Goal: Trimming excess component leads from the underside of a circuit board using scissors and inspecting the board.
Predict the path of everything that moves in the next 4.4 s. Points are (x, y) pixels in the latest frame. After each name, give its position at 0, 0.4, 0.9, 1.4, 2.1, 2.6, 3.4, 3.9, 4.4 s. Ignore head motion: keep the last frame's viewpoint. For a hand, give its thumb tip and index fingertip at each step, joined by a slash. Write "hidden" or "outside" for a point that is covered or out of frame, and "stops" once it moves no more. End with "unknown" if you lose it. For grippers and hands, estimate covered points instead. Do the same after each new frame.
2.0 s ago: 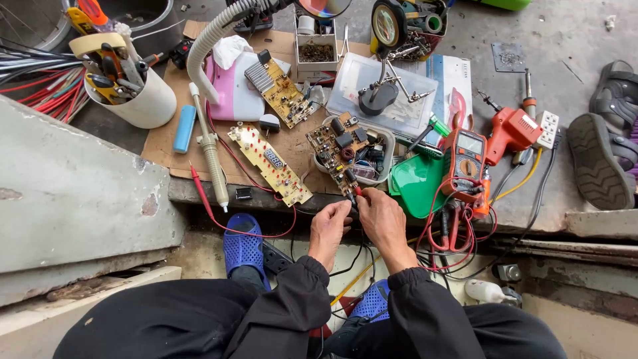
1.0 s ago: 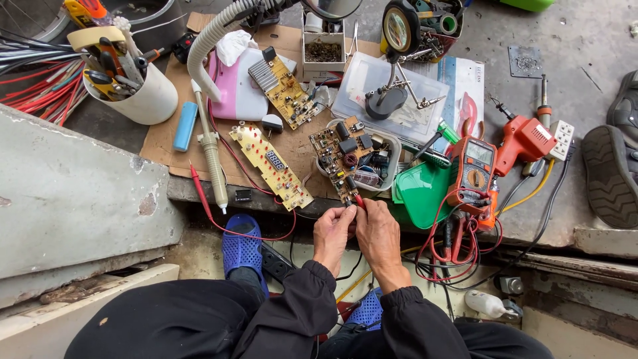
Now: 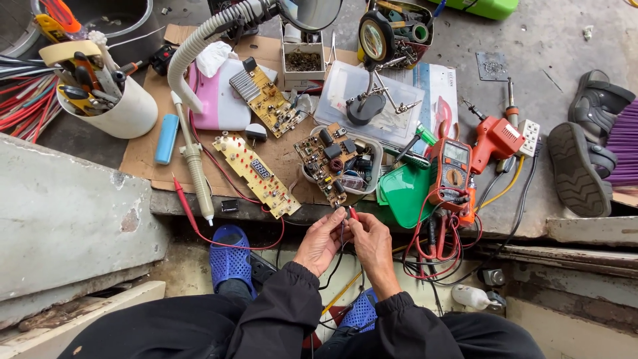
left hand: (344, 210)/(346, 214) (351, 217)/(348, 220) (326, 228)/(329, 237) (278, 21)/(293, 95) (213, 104)/(222, 125) outside (193, 112)/(197, 117) (180, 96)/(197, 104) (229, 118)/(227, 111)
right hand: (351, 221)/(349, 216) (353, 220)/(352, 216) (353, 232)/(362, 220) (459, 233)/(450, 224) (461, 210)/(474, 215) (469, 210)/(478, 222) (469, 275)/(465, 270) (445, 255)/(449, 248) (438, 182)/(465, 182)

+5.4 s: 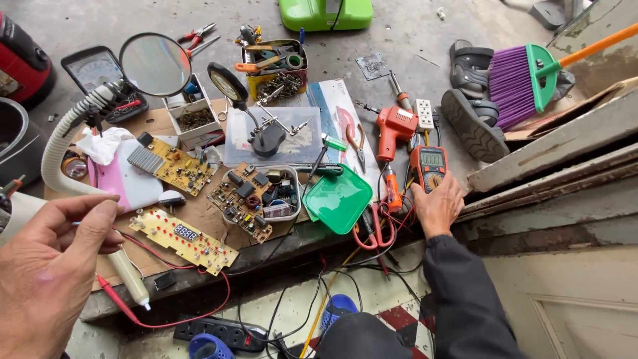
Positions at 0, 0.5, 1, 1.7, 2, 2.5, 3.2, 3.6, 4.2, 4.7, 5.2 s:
red-handled scissors: (373, 219) (373, 219) (373, 219) (362, 219) (383, 226) (511, 270) (397, 148) (373, 134) (359, 140) (359, 144) (361, 146)
green plastic lid: (338, 198) (351, 198) (358, 142) stops
orange digital multimeter: (432, 170) (430, 184) stops
left hand: (109, 213)/(108, 205) (152, 216)/(158, 210) (147, 223)/(155, 215) (161, 233)/(168, 227) (164, 225)/(168, 220) (199, 218)/(200, 222) (218, 190)/(203, 178) (233, 191)/(219, 171) (241, 193)/(221, 179) (252, 201)/(221, 178) (253, 197)/(223, 173)
right hand: (415, 187)/(448, 173) (365, 218)/(362, 219) (384, 196)/(382, 188) (365, 233)/(377, 235) (386, 228)/(379, 225) (428, 154)/(437, 132) (368, 168)/(364, 169) (351, 167)/(352, 171) (340, 171)/(346, 178) (338, 173)/(341, 181) (336, 176)/(341, 186)

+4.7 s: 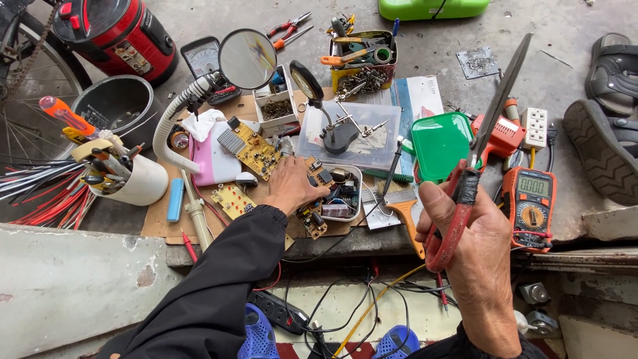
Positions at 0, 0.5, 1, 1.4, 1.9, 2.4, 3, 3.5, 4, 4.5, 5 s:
green-backed brown circuit board: (315, 193) (318, 193) (283, 214) (226, 310) (205, 342) (197, 347) (205, 340) (209, 334) stops
red-handled scissors: (470, 172) (469, 172) (444, 186) (376, 273) (375, 326) (366, 322) (367, 327) (368, 330) (366, 331) stops
left hand: (326, 192)/(301, 165) (328, 188)/(304, 159) (309, 214)/(265, 165) (278, 292)/(201, 255) (281, 311)/(199, 275) (279, 315)/(203, 274) (279, 313)/(214, 267) (279, 312)/(219, 263) (277, 312)/(223, 260) (280, 314)/(222, 261) (277, 315)/(216, 266)
right hand: (429, 189)/(429, 197) (426, 193)/(428, 201) (408, 206)/(414, 220) (344, 295)/(344, 297) outside/(394, 334) outside/(393, 334) outside/(398, 340) outside/(399, 339) outside/(396, 338) outside/(400, 345) outside/(389, 342)

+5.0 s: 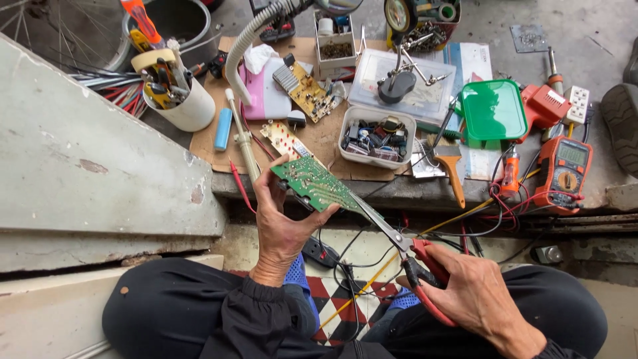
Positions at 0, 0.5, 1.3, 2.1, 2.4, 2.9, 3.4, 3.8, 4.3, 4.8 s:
green-backed brown circuit board: (317, 186) (346, 198) (347, 204) (345, 205) stops
red-handled scissors: (404, 244) (395, 228) (381, 228) (382, 230) (382, 229) (383, 229) (381, 229) (380, 230) (383, 230) (433, 209)
left hand: (336, 211)/(287, 160) (361, 231)/(319, 171) (370, 237)/(332, 178) (368, 237)/(331, 178) (369, 237)/(330, 178) (369, 237)/(330, 178) (367, 236)/(331, 179) (366, 236)/(331, 180) (365, 236)/(330, 180) (354, 233)/(308, 178)
right hand: (419, 281)/(424, 253) (401, 260)/(411, 231) (391, 257)/(408, 243) (390, 260)/(408, 251) (389, 260)/(409, 252) (390, 259)/(402, 237) (391, 263)/(404, 239) (388, 262)/(407, 254) (390, 260)/(406, 241) (413, 233)/(412, 231)

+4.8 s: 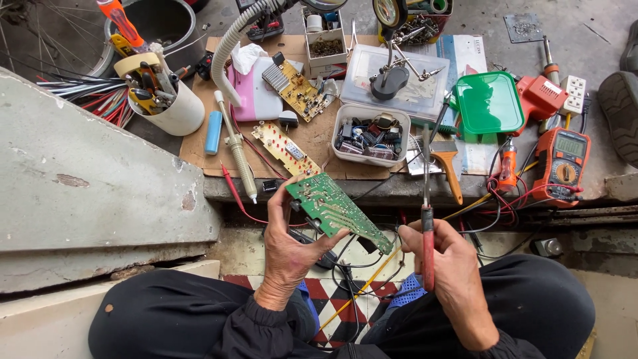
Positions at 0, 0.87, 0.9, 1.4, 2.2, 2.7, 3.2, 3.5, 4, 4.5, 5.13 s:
red-handled scissors: (427, 209) (429, 219) (429, 217) (429, 218) (419, 220) (413, 223) (402, 227) (401, 227) (400, 228) stops
left hand: (346, 236)/(298, 181) (332, 240)/(296, 181) (329, 239)/(296, 181) (316, 228)/(295, 186) (312, 224)/(295, 185) (313, 224)/(297, 187) (300, 215)/(298, 191) stops
right hand: (406, 234)/(406, 232) (397, 241)/(399, 233) (398, 241)/(400, 232) (397, 241)/(399, 234) (392, 242)/(391, 236) (387, 244)/(387, 240) (376, 247)/(375, 246) (377, 246)/(375, 248) (375, 247)/(372, 253) stops

